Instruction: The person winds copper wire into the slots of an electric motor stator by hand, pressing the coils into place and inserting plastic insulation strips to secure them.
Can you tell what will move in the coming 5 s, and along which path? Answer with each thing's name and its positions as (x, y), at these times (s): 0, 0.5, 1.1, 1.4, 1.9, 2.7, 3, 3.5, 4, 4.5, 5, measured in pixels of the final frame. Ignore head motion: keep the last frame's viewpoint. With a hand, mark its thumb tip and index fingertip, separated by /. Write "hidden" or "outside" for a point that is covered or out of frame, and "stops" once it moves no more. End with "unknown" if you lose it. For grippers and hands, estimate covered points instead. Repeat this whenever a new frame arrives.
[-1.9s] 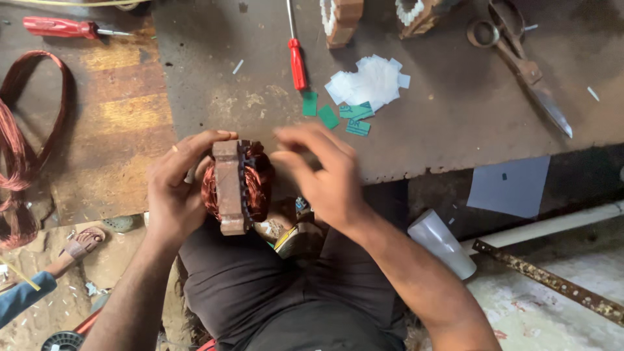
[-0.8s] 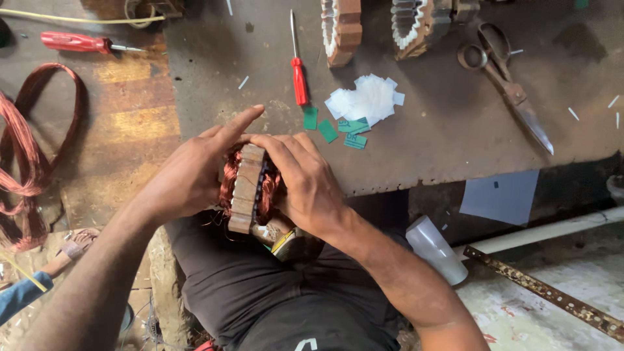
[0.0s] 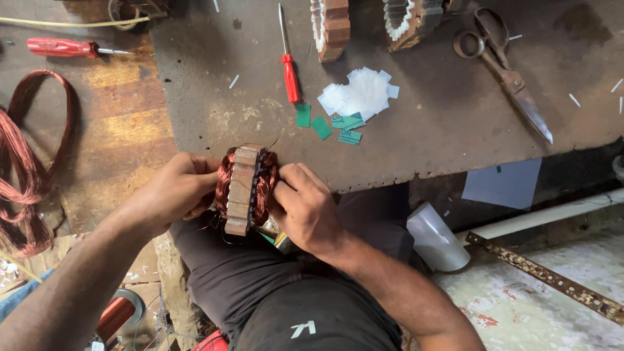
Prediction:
left hand: (231, 174)/(239, 189) (233, 175)/(232, 187) (236, 178)/(235, 189) (232, 181)/(232, 187) (240, 182)/(241, 191) (234, 190)/(242, 186) (232, 179)/(237, 161) (231, 188)/(240, 180) (231, 184)/(240, 173) (230, 174)/(230, 164) (230, 174)/(234, 162)
right hand: (268, 199)/(275, 193) (261, 205)/(269, 199) (271, 212)/(280, 195) (272, 224)/(274, 206) (296, 209)/(291, 197) (286, 191)/(280, 173) (271, 194)/(275, 185) (269, 195)/(283, 188) (270, 190)/(280, 185) (272, 186)/(274, 176) (274, 205)/(273, 197)

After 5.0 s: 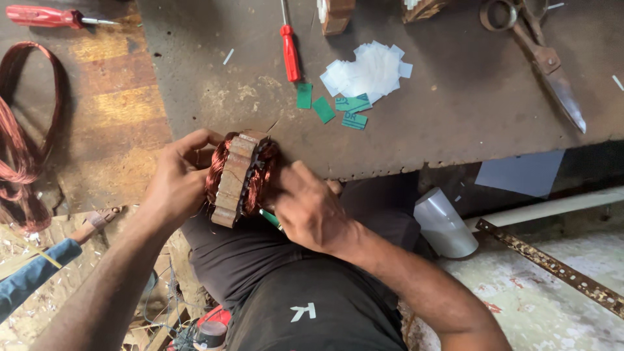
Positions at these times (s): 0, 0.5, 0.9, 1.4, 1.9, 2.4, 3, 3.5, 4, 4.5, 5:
left hand: (229, 164)/(233, 151) (231, 168)/(240, 150) (214, 152)/(215, 157) (226, 172)/(241, 171) (229, 168)/(230, 155) (228, 171)/(230, 161) (229, 162)/(231, 149) (230, 162)/(236, 153) (233, 163)/(237, 153) (230, 173)/(240, 144) (227, 172)/(237, 143)
right hand: (274, 201)/(272, 192) (276, 202)/(273, 193) (280, 196)/(282, 189) (281, 213)/(281, 196) (266, 187)/(280, 184) (261, 195)/(274, 188) (273, 209)/(276, 207) (269, 216)/(261, 204) (271, 209)/(264, 197) (267, 206)/(270, 195) (367, 143)/(368, 128)

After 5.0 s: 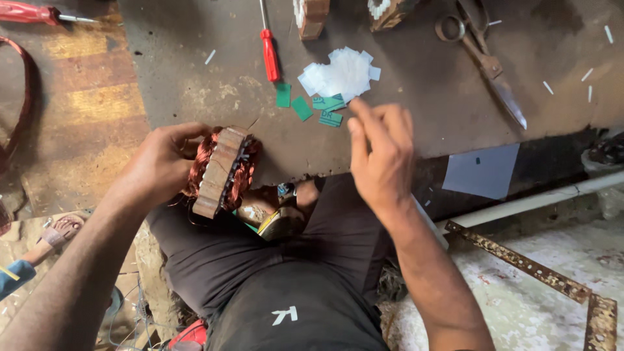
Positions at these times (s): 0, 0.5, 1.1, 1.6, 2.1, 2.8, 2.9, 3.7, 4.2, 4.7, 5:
stator with copper windings: (221, 172) (224, 173) (224, 173) (224, 173) (227, 166) (223, 167) (222, 167) (224, 161) (224, 164) (243, 167) (239, 175)
white plastic insulation strip: hidden (339, 170) (286, 238) (265, 181) hidden hidden hidden hidden hidden hidden hidden
left hand: (212, 165)/(221, 137) (215, 231)/(208, 222) (277, 245)/(281, 231) (126, 211)/(132, 210) (167, 162)/(165, 158) (215, 155)/(217, 145) (216, 154)/(218, 143) (217, 150)/(222, 138) (197, 124)/(185, 111) (249, 176)/(243, 147) (254, 184)/(247, 158)
right hand: (345, 128)/(345, 113) (338, 185)/(343, 180) (292, 241)/(294, 230) (278, 189)/(281, 182) (255, 178)/(262, 173) (271, 177)/(254, 168) (270, 175)/(253, 168) (267, 184)/(249, 169) (280, 179)/(272, 171) (241, 202)/(232, 191) (255, 207)/(240, 199)

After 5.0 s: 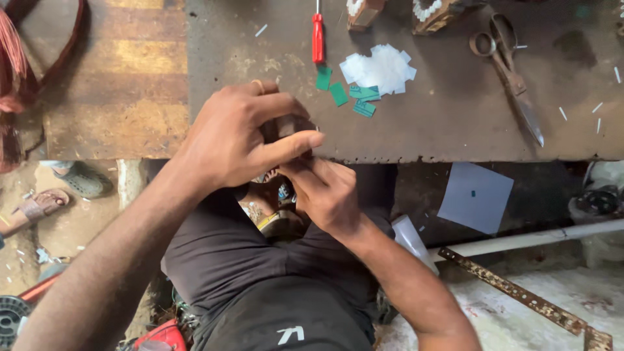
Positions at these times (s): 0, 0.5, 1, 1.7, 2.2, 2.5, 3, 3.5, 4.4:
stator with copper windings: (285, 137) (270, 146) (274, 135) (282, 129) (283, 126) (285, 126) (284, 124) (285, 118) (262, 152)
left hand: (308, 139)/(299, 118) (290, 164)/(305, 92) (290, 147)/(293, 116) (309, 142)/(306, 115) (315, 138)/(306, 110) (318, 136)/(306, 109) (317, 129)/(307, 106) (316, 122)/(301, 100) (268, 194)/(240, 147)
right hand: (289, 176)/(280, 161) (297, 175)/(294, 146) (284, 187)/(266, 162) (263, 171)/(265, 156) (278, 171)/(261, 157) (279, 169)/(263, 158) (271, 182)/(269, 157) (276, 183)/(276, 145) (277, 189)/(286, 154)

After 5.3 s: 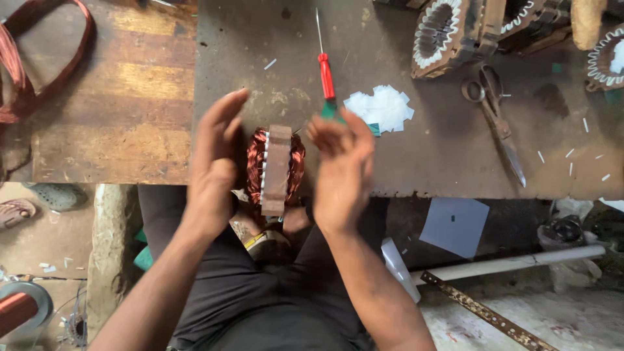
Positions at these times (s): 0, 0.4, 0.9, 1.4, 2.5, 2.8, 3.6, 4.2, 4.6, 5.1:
stator with copper windings: (276, 170) (256, 224) (251, 174) (262, 166) (266, 160) (255, 148) (288, 160) (282, 158) (256, 151) (254, 167)
slim red-handled screwdriver: (323, 58) (323, 58) (330, 63) (292, 236) hidden hidden (293, 208) (313, 204) (326, 202) (342, 115)
left hand: (227, 167)/(234, 96) (223, 181)/(229, 155) (235, 149)/(226, 123) (287, 144)/(256, 105) (276, 127)/(267, 96) (258, 101)/(243, 78) (317, 137)/(295, 90) (310, 122)/(282, 84) (254, 138)/(227, 103) (256, 169)/(219, 111)
right hand: (359, 151)/(340, 114) (330, 194)/(312, 155) (317, 67)/(336, 45) (289, 237)/(291, 211) (217, 249)/(249, 239) (217, 238)/(259, 243) (252, 263)/(289, 263) (247, 241)/(281, 245) (292, 247)/(324, 258) (284, 156)/(283, 117)

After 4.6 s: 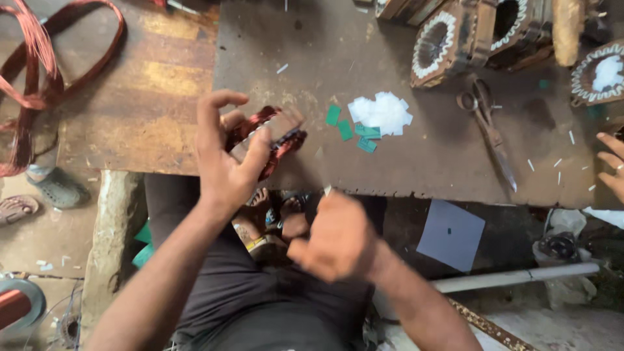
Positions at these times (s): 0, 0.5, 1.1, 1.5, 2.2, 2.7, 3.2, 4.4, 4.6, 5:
stator with copper windings: (267, 139) (265, 155) (264, 163) (261, 167) stops
slim red-handled screwdriver: (328, 193) (344, 119) stops
loose copper wire coil: (68, 59) (68, 59) (68, 59) (44, 76) (152, 234) (285, 287) (327, 273) (303, 246) (297, 250) (339, 254)
left hand: (264, 132)/(241, 101) (265, 160)/(234, 108) (258, 186)/(211, 105) (120, 57)/(98, 50) (80, 189)/(120, 180) (261, 280)/(266, 284) (239, 259)/(246, 269) (267, 215)/(275, 242) (263, 212)/(274, 238) (261, 214)/(269, 212)
right hand: (295, 234)/(324, 244) (289, 154)/(290, 116) (286, 164)/(295, 119) (311, 159)/(315, 124) (334, 186)/(336, 156) (314, 278)/(309, 265) (418, 287)/(407, 289) (333, 260)/(338, 244) (291, 269)/(295, 250) (341, 267)/(348, 257)

